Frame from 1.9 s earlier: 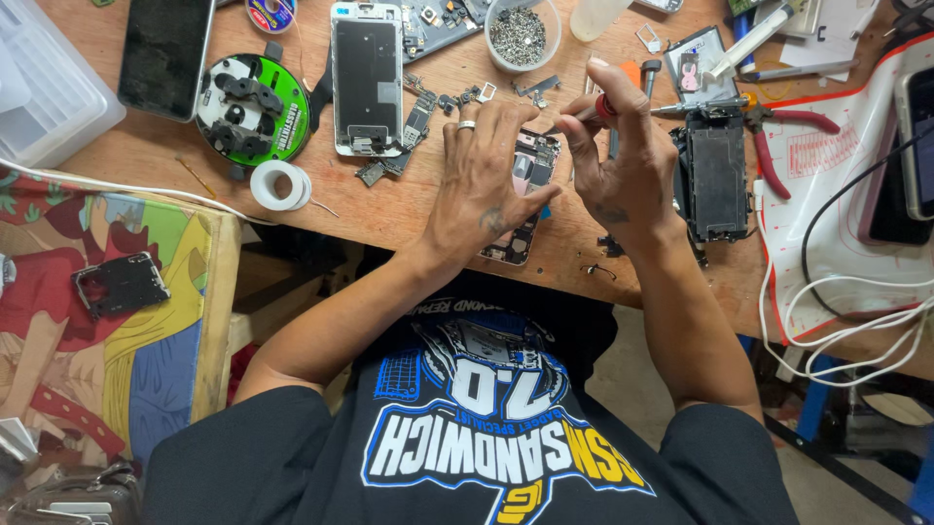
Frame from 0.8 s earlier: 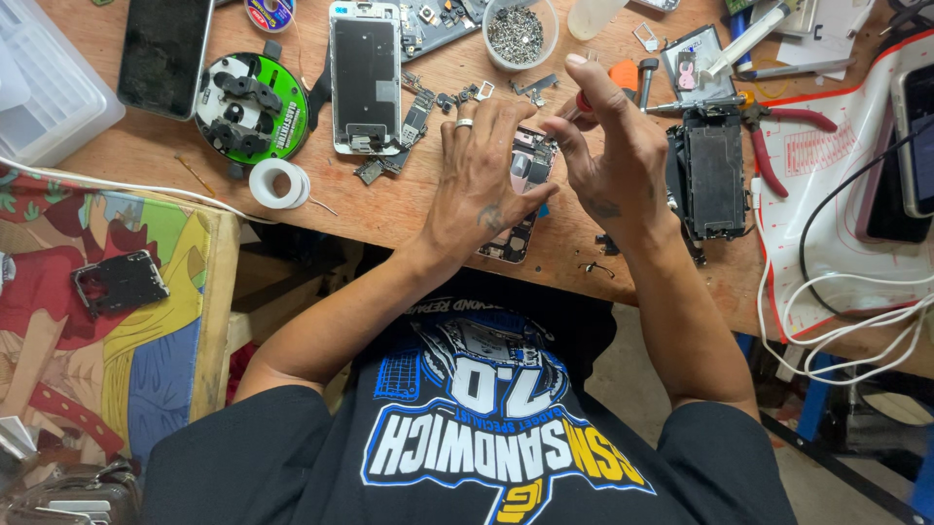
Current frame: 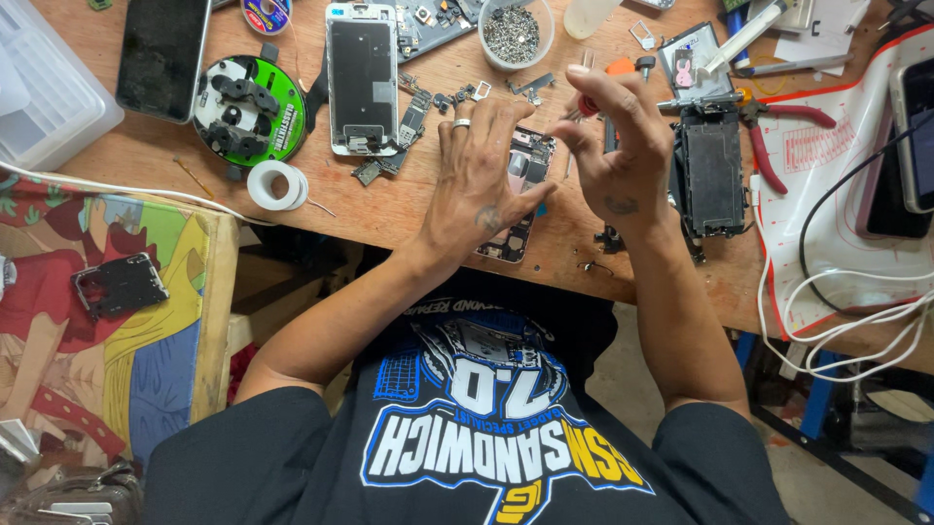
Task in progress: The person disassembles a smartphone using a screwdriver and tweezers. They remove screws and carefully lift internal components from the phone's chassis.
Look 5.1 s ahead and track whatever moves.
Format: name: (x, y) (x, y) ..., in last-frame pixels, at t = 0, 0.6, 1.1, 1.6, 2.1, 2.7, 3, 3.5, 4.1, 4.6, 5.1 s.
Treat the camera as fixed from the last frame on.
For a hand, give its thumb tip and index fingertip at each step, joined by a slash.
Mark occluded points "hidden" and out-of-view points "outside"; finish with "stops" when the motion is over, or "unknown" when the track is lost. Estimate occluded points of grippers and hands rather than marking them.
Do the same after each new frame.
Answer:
pink smartphone chassis: (520, 198) (518, 199) (518, 198) (517, 197) (512, 199) (505, 193) (511, 196) (511, 200) (500, 197) stops
red-capped precision screwdriver: (578, 112) (576, 115) (585, 110) (594, 108) (604, 109) (620, 101) (612, 105) (612, 108) (618, 105) (618, 105) (596, 112)
left hand: (565, 185)/(529, 106) (556, 184)/(527, 103) (550, 181)/(531, 110) (546, 176)/(530, 114) (537, 147)/(530, 140) (511, 47)/(512, 31) (533, 141)/(521, 137) (525, 135)/(516, 139) (518, 128)/(516, 129) (513, 125)/(513, 117) (520, 131)/(517, 124)
right hand: (551, 124)/(577, 68) (550, 137)/(591, 71) (561, 123)/(597, 68) (584, 115)/(625, 61) (601, 112)/(649, 68) (616, 106)/(670, 61) (608, 107)/(659, 65) (607, 109)/(660, 66) (611, 108)/(663, 64) (611, 106)/(662, 63) (580, 118)/(620, 67)

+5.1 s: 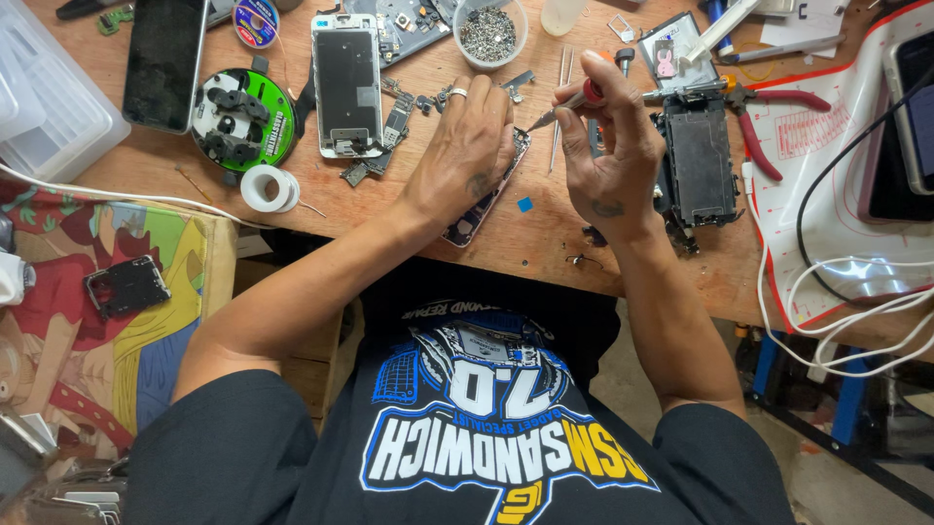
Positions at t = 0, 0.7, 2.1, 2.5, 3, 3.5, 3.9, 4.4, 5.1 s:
pink smartphone chassis: (487, 191) (491, 192) (495, 185) (496, 186) (499, 182) stops
red-capped precision screwdriver: (572, 104) (561, 107) (573, 101) (572, 102) (572, 100) (575, 97) (574, 97) (575, 98) (595, 93)
left hand: (505, 129)/(501, 122) (507, 131)/(500, 125) (508, 124)/(497, 124) (516, 125)/(506, 120) (518, 111)/(501, 115) (496, 107)/(493, 96) (501, 123)/(496, 112) (504, 126)/(497, 114) (509, 59)/(506, 62)
right hand: (558, 111)/(589, 58) (551, 111)/(573, 60) (563, 107)/(595, 59) (565, 105)/(597, 56) (564, 106)/(592, 59) (567, 104)/(599, 57) (568, 103)/(597, 55) (565, 105)/(597, 55) (595, 101)/(644, 54)

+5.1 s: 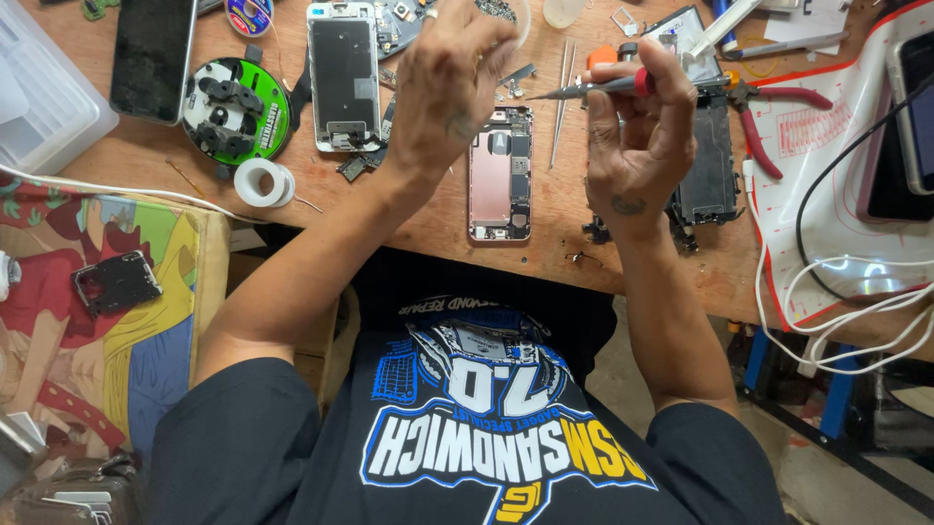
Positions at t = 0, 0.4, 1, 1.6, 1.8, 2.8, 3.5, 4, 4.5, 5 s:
red-capped precision screwdriver: (595, 88) (592, 90) (552, 112) (535, 133) stops
left hand: (507, 49)/(503, 53) (490, 50)/(486, 29) (530, 242)/(506, 124) (526, 230)/(501, 126) (531, 231)/(502, 124) (527, 227)/(493, 107) (523, 219)/(494, 103) (528, 220)/(495, 102) (523, 208)/(486, 96) (496, 163)/(480, 107)
right hand: (595, 96)/(646, 49) (587, 95)/(636, 47) (539, 117)/(572, 64) (523, 136)/(544, 93) (527, 139)/(545, 97) (537, 137)/(545, 99) (528, 155)/(546, 106) (548, 136)/(554, 98) (522, 151)/(537, 117) (539, 134)/(547, 97)

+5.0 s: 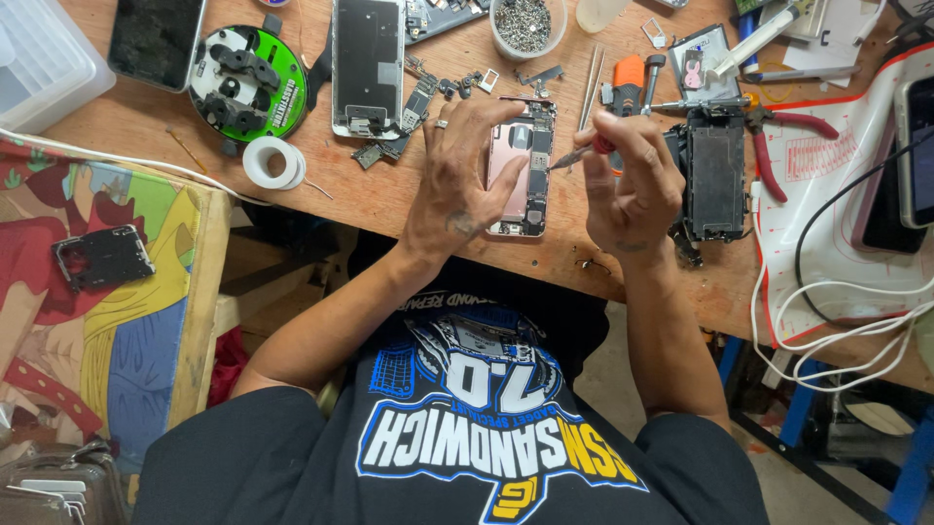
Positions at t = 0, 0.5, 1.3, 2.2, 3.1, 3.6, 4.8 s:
red-capped precision screwdriver: (582, 152) (576, 155) (593, 141) (597, 140) (611, 132) (584, 153) (572, 149)
left hand: (527, 167)/(520, 107) (489, 135)/(507, 127) (521, 160)/(532, 144) (540, 186)/(537, 160) (520, 47)/(535, 3) (514, 157)/(528, 149) (519, 154)/(524, 153)
right hand: (586, 146)/(601, 110) (556, 169)/(585, 129) (583, 145)/(623, 101) (591, 143)/(634, 97) (607, 139)/(655, 97) (578, 149)/(612, 108) (563, 147)/(593, 105)

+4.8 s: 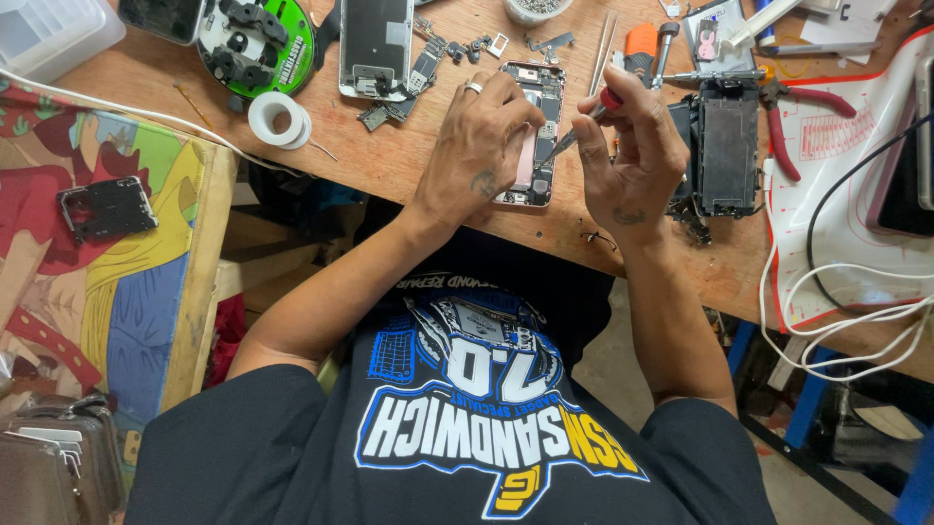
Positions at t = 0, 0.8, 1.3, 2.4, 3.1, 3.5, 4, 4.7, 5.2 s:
red-capped precision screwdriver: (587, 120) (595, 118) (610, 91) (633, 82) (618, 88) (597, 120) (593, 187) (594, 203) (604, 180)
metal tweezers: (601, 58) (601, 58) (601, 58) (583, 119) (577, 128) (584, 113) stops
left hand: (532, 126)/(537, 126) (524, 128)/(532, 129) (533, 136)/(534, 129) (529, 139)/(535, 132) (527, 178)/(532, 162) (533, 190)/(518, 176) (538, 191)/(517, 171) (541, 195)/(522, 167) (543, 195)/(528, 166)
right hand: (578, 118)/(611, 72) (589, 112)/(623, 70) (583, 100)/(646, 32) (610, 87)/(683, 31) (587, 98)/(670, 39) (568, 133)/(631, 86) (569, 186)/(624, 178) (576, 191)/(609, 194) (585, 176)/(621, 162)

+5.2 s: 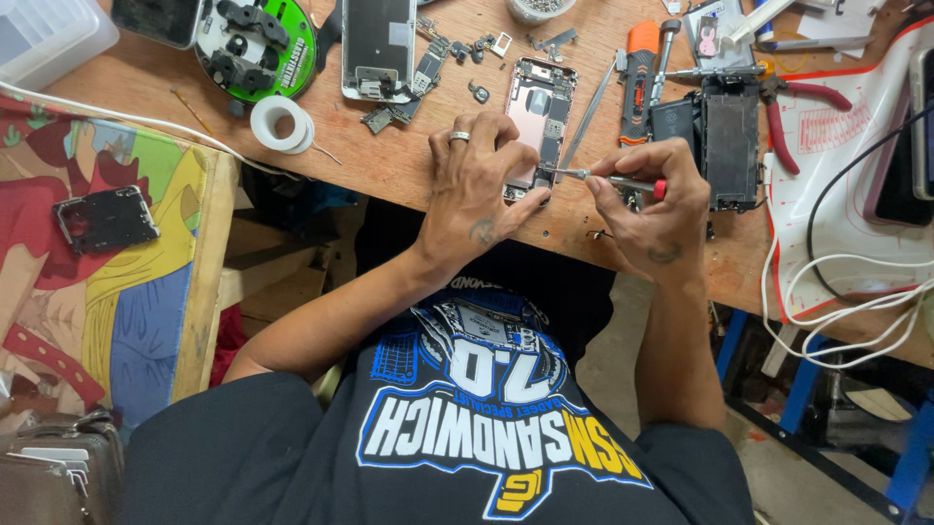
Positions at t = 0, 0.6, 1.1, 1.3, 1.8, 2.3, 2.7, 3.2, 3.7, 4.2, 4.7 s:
pink smartphone chassis: (536, 131) (534, 132) (535, 130) (533, 129) (534, 130) (539, 130) (539, 133) (537, 130) (546, 130) stops
red-capped precision screwdriver: (610, 181) (589, 209) (581, 199) (584, 189) (579, 180) (572, 164) (592, 167) (602, 163) (607, 170) stops
left hand: (548, 197)/(532, 168) (546, 199)/(529, 169) (546, 196)/(532, 164) (546, 196)/(530, 166) (544, 195)/(529, 167) (550, 196)/(534, 164) (546, 197)/(534, 172) (551, 194)/(525, 176) (547, 194)/(523, 177) (550, 194)/(530, 159) (555, 172)/(535, 90)
right hand: (591, 177)/(628, 163) (579, 214)/(600, 225) (578, 205)/(576, 185) (590, 200)/(586, 184) (588, 196)/(572, 180) (602, 170)/(573, 163) (612, 173)/(602, 163) (614, 169)/(613, 157) (615, 175)/(619, 164) (622, 168)/(626, 154) (604, 182)/(619, 172)

